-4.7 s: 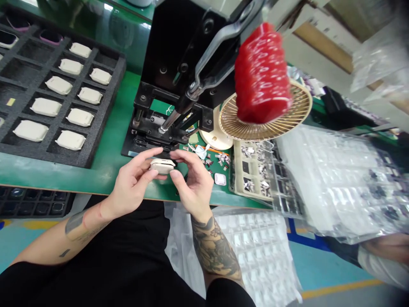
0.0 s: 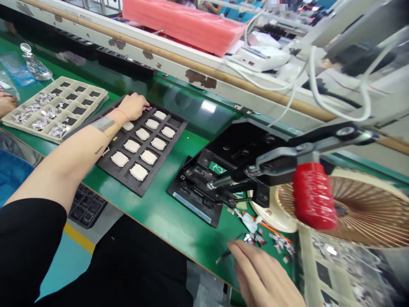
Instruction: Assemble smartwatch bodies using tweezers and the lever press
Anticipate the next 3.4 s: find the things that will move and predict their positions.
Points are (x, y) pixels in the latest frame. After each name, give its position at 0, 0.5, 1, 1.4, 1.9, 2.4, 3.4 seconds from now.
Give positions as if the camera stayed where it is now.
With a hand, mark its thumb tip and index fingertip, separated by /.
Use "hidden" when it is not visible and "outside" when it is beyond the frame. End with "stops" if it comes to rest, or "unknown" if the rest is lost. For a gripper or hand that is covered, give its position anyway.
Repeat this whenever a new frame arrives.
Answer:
black tweezers: (230, 250) (229, 259) (257, 258) (252, 267) (250, 260) (249, 267) hidden
smartwatch body with yellow battery: hidden hidden hidden (205, 224) (208, 230) (208, 229) (215, 232)
right hand: (239, 262)/(227, 246) (220, 254)/(220, 253) (242, 243)/(245, 244) (236, 250)/(240, 250) (229, 247)/(230, 246) (225, 248)/(231, 248) outside

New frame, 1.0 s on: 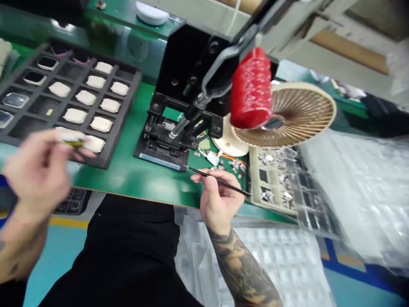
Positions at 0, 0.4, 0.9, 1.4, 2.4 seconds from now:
black tweezers: (217, 180) (213, 188) (212, 184) (211, 189) outside
right hand: (206, 174)/(209, 173) (201, 181)/(204, 180) (195, 181)/(195, 180) (192, 182)/(196, 180) (408, 253)/(376, 250)

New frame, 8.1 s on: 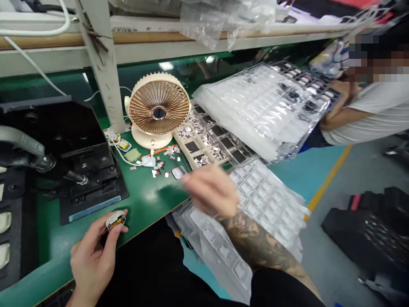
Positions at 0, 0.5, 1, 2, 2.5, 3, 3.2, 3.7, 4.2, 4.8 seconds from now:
black tweezers: (183, 116) (139, 190) stops
smartwatch body with yellow battery: (116, 221) (118, 223) (118, 219) (103, 216) (118, 221) (116, 223) (115, 223) (110, 225) (110, 221) (110, 218)
tiny metal component: hidden hidden (200, 160) (118, 204) (122, 215) (118, 218) (117, 217) hidden hidden hidden
left hand: (118, 222)/(117, 212) (119, 227)/(115, 210) (121, 222)/(115, 206) (108, 216)/(109, 211) (124, 220)/(125, 216) (125, 220)/(125, 218) (123, 221)/(125, 219) (118, 222)/(115, 236) unknown
right hand: (184, 180)/(174, 177) (197, 163)/(185, 160) (209, 160)/(203, 164) (122, 204)/(113, 204) (123, 211)/(118, 215) (120, 212)/(113, 215) (121, 211)/(112, 214) (116, 233)/(102, 226) (215, 215)/(212, 204) (215, 200)/(217, 193)

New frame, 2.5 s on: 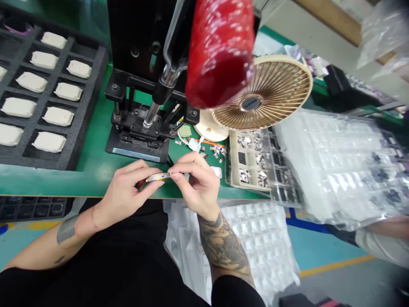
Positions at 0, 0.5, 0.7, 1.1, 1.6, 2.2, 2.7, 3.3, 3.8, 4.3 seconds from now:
smartwatch body with yellow battery: (158, 177) (155, 178) (155, 177) (149, 176) (150, 173) (152, 171) (147, 161) (152, 167) (150, 173) (144, 172)
cream watch back cover: hidden hidden hidden hidden hidden (252, 218) (149, 160) (152, 165) (150, 171) (144, 171)
left hand: (161, 180)/(162, 177) (162, 181)/(162, 180) (161, 181)/(162, 180) (157, 179)/(148, 188) unknown
right hand: (170, 172)/(166, 173) (165, 171)/(161, 170) (166, 171)/(161, 169) (149, 186)/(147, 173) (222, 227)/(224, 217) (242, 217)/(252, 212) (153, 170)/(150, 157) (157, 168)/(154, 164) (156, 174)/(152, 170) (145, 179)/(147, 168)

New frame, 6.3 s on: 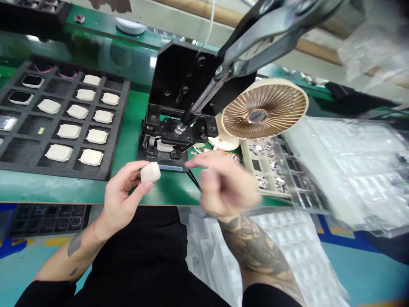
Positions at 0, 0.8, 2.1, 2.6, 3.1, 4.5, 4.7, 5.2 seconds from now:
red-handled press lever: hidden hidden hidden (251, 96) (185, 102) stops
black tweezers: (194, 179) (194, 179) (194, 179) (194, 179) (200, 175) (223, 176) (216, 171) outside
cream smartwatch body: (165, 146) (167, 148) (24, 149) (24, 149) (24, 149) (24, 149) (24, 149) hidden
smartwatch body with yellow battery: (150, 172) (184, 169) (161, 144) hidden hidden hidden hidden hidden
smartwatch body with yellow battery: hidden outside outside (70, 159) (170, 171) (174, 169) (178, 168) (186, 176)
cream watch back cover: (150, 172) (184, 169) (161, 144) hidden hidden hidden hidden hidden
left hand: (150, 180)/(150, 164) (163, 151)/(164, 149) outside unknown
right hand: (194, 162)/(181, 156) (189, 177)/(184, 159) unknown

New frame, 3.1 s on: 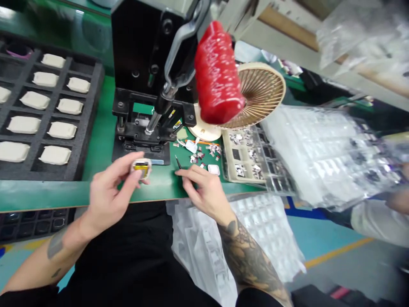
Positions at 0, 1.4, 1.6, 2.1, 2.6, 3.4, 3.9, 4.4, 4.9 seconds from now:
black tweezers: (180, 168) (197, 169) (191, 164) (407, 170) (200, 173) stops
smartwatch body with yellow battery: (141, 167) (148, 164) (151, 163) (161, 171) (162, 176) (161, 176) (166, 178) (160, 179) (160, 183)
tiny metal component: hidden hidden hidden hidden hidden (259, 133) (210, 159) (162, 175) hidden
left hand: (147, 173)/(149, 156) (155, 168)/(150, 153) (154, 166)/(149, 151) (155, 171)/(148, 155) (155, 176)/(150, 167) (155, 178)/(148, 164) (160, 182)/(161, 177) (162, 181)/(161, 181) (158, 180)/(152, 186)
right hand: (185, 175)/(175, 171) (183, 171)/(184, 165) (178, 166)/(177, 161) (368, 157)/(364, 156) (222, 163)/(213, 156) (261, 139)/(252, 134) (212, 159)/(210, 158) (165, 176)/(159, 175) (155, 194)/(151, 178)

